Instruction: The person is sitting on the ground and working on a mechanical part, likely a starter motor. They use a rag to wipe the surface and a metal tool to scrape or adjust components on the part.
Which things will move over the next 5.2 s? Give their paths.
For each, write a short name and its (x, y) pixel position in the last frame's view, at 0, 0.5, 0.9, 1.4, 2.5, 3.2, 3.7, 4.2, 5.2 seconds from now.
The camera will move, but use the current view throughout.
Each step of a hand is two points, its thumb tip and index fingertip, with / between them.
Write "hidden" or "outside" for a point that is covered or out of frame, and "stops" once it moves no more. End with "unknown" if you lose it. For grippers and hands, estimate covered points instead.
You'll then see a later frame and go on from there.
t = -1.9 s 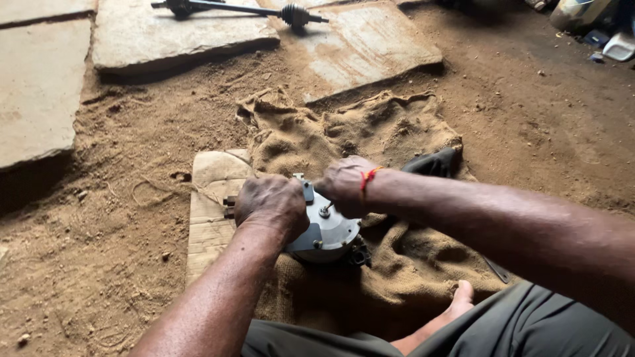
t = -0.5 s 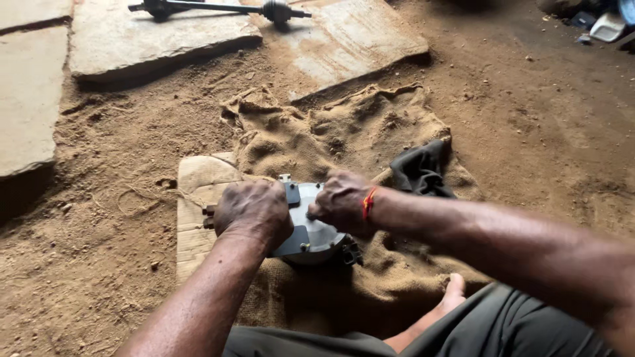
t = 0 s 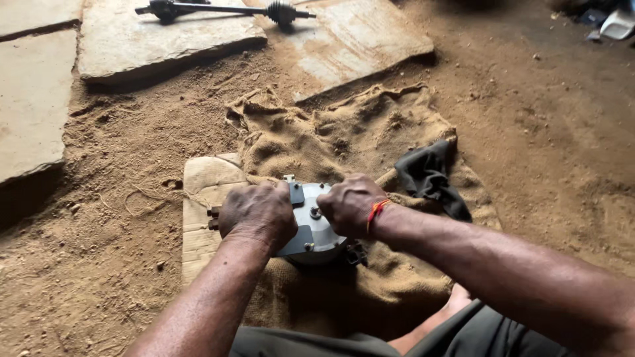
round silver mechanical part with black bracket: (312, 224) (309, 216) (311, 216) (313, 223) (312, 214) (314, 220) (312, 217) (311, 217) (323, 213)
dark grey rag: (429, 176) (429, 176) (429, 176) (429, 176) (429, 176) (429, 176) (429, 176) (430, 160) (433, 157)
thin dark metal rod tool: hidden (320, 206) (321, 207) (323, 212) (323, 203) (392, 242) (431, 230) stops
left hand: (276, 198)/(273, 207) (273, 197)/(274, 196) (275, 191)/(274, 195) (281, 201)/(281, 178) (278, 191)/(277, 189) (275, 192)/(273, 183) (274, 195)/(270, 196) (267, 189)/(263, 187) (283, 181)/(276, 190)
right hand: (334, 210)/(340, 215) (334, 215)/(338, 215) (330, 211)/(332, 214) (327, 214)/(334, 219) (330, 206)/(340, 211) (395, 243)/(402, 233) (434, 215)/(434, 211) (438, 181)/(438, 177) (422, 189)/(420, 185)

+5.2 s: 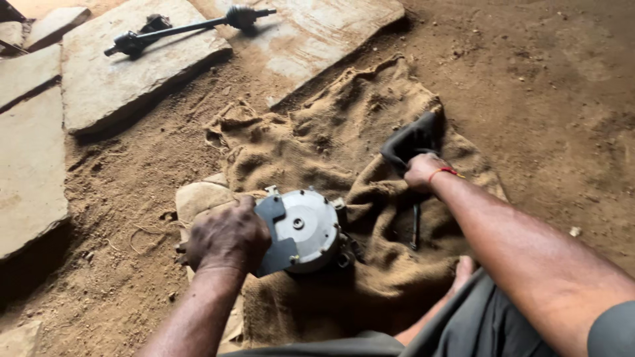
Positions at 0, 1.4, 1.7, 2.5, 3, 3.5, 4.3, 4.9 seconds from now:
dark grey rag: (412, 144) (331, 198) (327, 202) (392, 174) stops
long flat metal blade: (461, 215) (461, 215) (461, 215) (461, 215) (461, 197) (451, 149) (362, 227) (364, 233)
right hand: (412, 176)/(412, 172) (310, 238)/(297, 234) (322, 227)/(318, 226) (417, 173)/(417, 153) (440, 193)/(445, 172) (428, 142)/(420, 125) (322, 231)/(325, 226) (314, 232)/(315, 225)

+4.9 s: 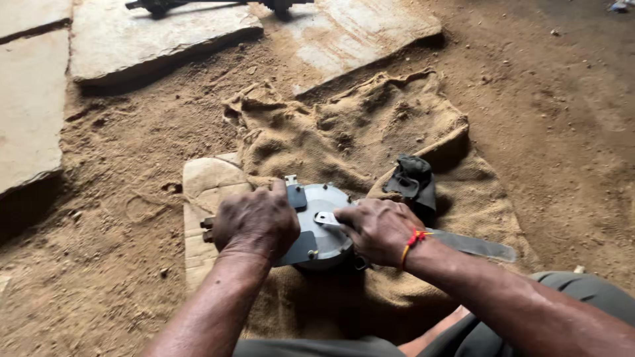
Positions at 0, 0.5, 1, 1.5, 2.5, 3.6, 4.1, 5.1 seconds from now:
long flat metal blade: (427, 236) (419, 236) (422, 239) (429, 243) hidden (399, 244) (406, 245) hidden
right hand: (340, 227)/(340, 219) (341, 229)/(337, 218) (338, 224)/(333, 218) (337, 227)/(335, 217) (331, 215)/(330, 216) (324, 210)/(323, 206) (328, 205)/(331, 214) (321, 209)/(318, 206)

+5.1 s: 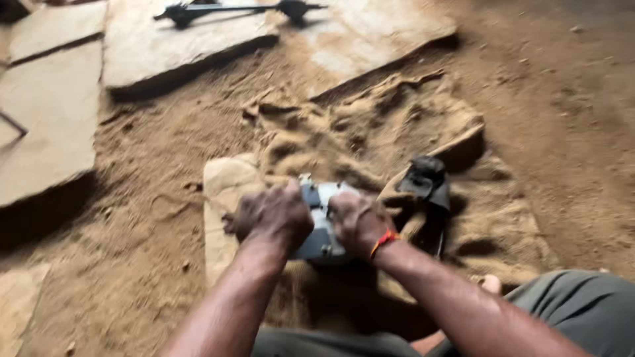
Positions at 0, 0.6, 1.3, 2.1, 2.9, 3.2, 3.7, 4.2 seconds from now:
left hand: (288, 203)/(286, 197) (285, 196)/(286, 197) (282, 191)/(281, 200) (278, 194)/(279, 200) (282, 195)/(279, 198) (285, 196)/(282, 195) (284, 195)/(280, 197) (283, 190)/(280, 194)
right hand: (323, 205)/(321, 202) (321, 205)/(324, 205) (325, 204)/(329, 204) (327, 207)/(330, 206) stops

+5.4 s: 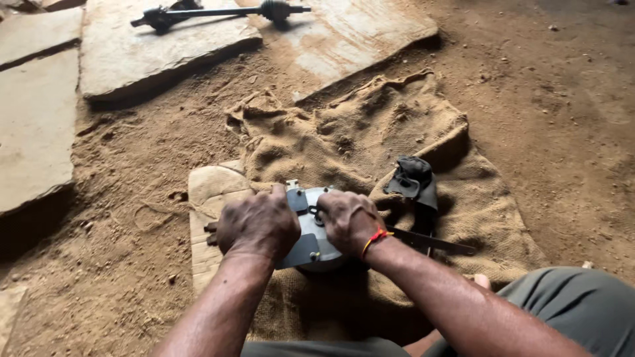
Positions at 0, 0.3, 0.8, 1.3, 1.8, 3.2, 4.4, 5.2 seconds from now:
round silver mechanical part with black bracket: (316, 230) (314, 229) (311, 229) (314, 229) (317, 229) (314, 224) (281, 217) (289, 217)
long flat metal blade: (397, 232) (395, 230) (395, 230) (398, 232) (403, 234) (446, 202) (517, 187) (472, 204)
left hand: (277, 197)/(271, 214) (274, 202)/(273, 206) (275, 202)/(272, 206) (277, 201)/(275, 203) (273, 201)/(273, 200) (275, 199)/(270, 206) (223, 191)/(221, 185) (243, 192)/(231, 187)
right hand: (320, 209)/(321, 212) (319, 212)/(325, 214) (320, 215)/(325, 215) (321, 218)/(327, 219) (318, 219)/(320, 217) (362, 203)/(358, 196) (407, 161)/(410, 156) (378, 198)/(376, 191)

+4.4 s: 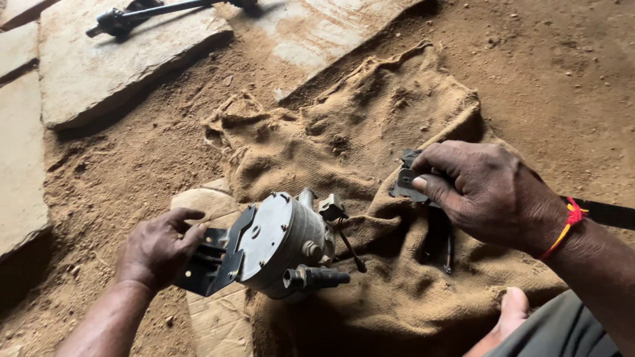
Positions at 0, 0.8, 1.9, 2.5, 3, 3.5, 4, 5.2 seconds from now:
dark grey rag: (411, 180) (411, 180) (412, 176) (334, 210) (319, 201) (382, 169) (327, 207) (335, 204)
long flat metal blade: (570, 206) (507, 225) (479, 254) stops
left hand: (200, 227)/(199, 217) (221, 229)/(209, 221) (217, 234)/(206, 220) (219, 229)/(210, 216) (217, 230)/(203, 218) (210, 233)/(203, 221) (213, 228)/(204, 224) (197, 233)/(192, 222)
right hand: (412, 181)/(416, 172) (381, 225)/(377, 213) (424, 197)/(416, 180) (339, 214)/(330, 203) (327, 195)/(331, 193) (397, 160)/(386, 160) (328, 206)/(334, 197) (338, 200)/(338, 206)

